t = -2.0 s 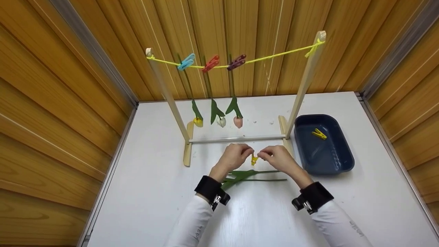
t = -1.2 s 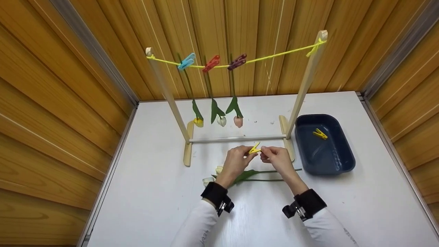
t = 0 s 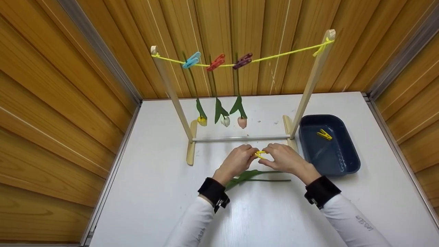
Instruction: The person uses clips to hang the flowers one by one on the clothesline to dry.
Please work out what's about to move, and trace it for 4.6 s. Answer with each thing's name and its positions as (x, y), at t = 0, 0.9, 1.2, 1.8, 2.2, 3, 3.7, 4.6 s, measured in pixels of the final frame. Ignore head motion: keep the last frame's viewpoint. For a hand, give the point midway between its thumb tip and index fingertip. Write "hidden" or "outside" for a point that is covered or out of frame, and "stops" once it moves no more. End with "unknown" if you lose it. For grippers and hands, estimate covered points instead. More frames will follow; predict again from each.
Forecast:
yellow clothespin: (259, 154) (262, 153) (267, 150) (273, 147) (274, 146) (278, 138) (283, 121) (281, 81)
yellow tulip: (258, 172) (258, 172) (258, 172) (258, 172) (259, 172) (251, 151) (252, 134) (252, 110)
left hand: (262, 157) (263, 156) (256, 160) (258, 172) (258, 176) (252, 156) (255, 141) (256, 122)
right hand: (265, 160) (271, 161) (275, 158) (280, 156) (282, 154) (285, 146) (294, 131) (294, 93)

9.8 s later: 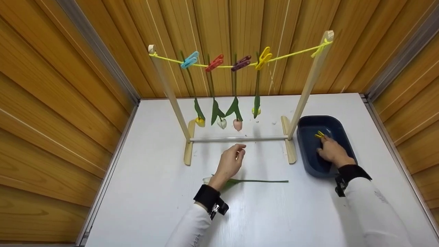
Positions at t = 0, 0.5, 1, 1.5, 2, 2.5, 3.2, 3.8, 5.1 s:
yellow clothespin: (320, 136) (318, 145) (317, 145) (313, 144) (300, 139) (273, 147) (258, 154) stops
left hand: (249, 150) (249, 152) (250, 153) (251, 152) (254, 151) (257, 151) (258, 154) (257, 152) (259, 156)
right hand: (324, 144) (324, 150) (322, 150) (319, 149) (305, 145) (279, 153) (262, 160) (267, 154) (264, 154)

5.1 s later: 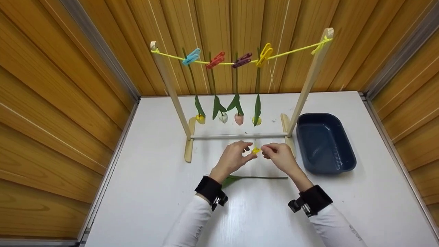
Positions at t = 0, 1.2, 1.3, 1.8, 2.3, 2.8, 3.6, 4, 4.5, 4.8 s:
yellow clothespin: (257, 150) (256, 149) (256, 150) (258, 153) (259, 153) (267, 148) (278, 144) (279, 145) stops
left hand: (259, 152) (257, 152) (258, 153) (260, 155) (260, 155) (256, 157) (245, 175) (243, 181) (242, 180) (240, 177)
right hand: (264, 151) (266, 151) (265, 152) (265, 158) (265, 159) (275, 156) (286, 153) (288, 154) stops

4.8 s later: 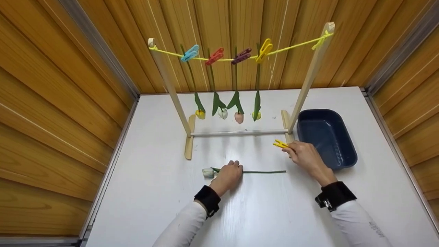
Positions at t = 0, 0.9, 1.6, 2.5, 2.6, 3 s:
yellow clothespin: (281, 145) (290, 137) (293, 119) (298, 80) (300, 69) (299, 48)
white tulip: (245, 172) (242, 150) (244, 130) (260, 105) (261, 101) (265, 98)
left hand: (241, 174) (240, 158) (247, 138) (264, 115) (265, 111) (271, 106)
right hand: (290, 153) (299, 144) (304, 128) (311, 88) (314, 78) (318, 55)

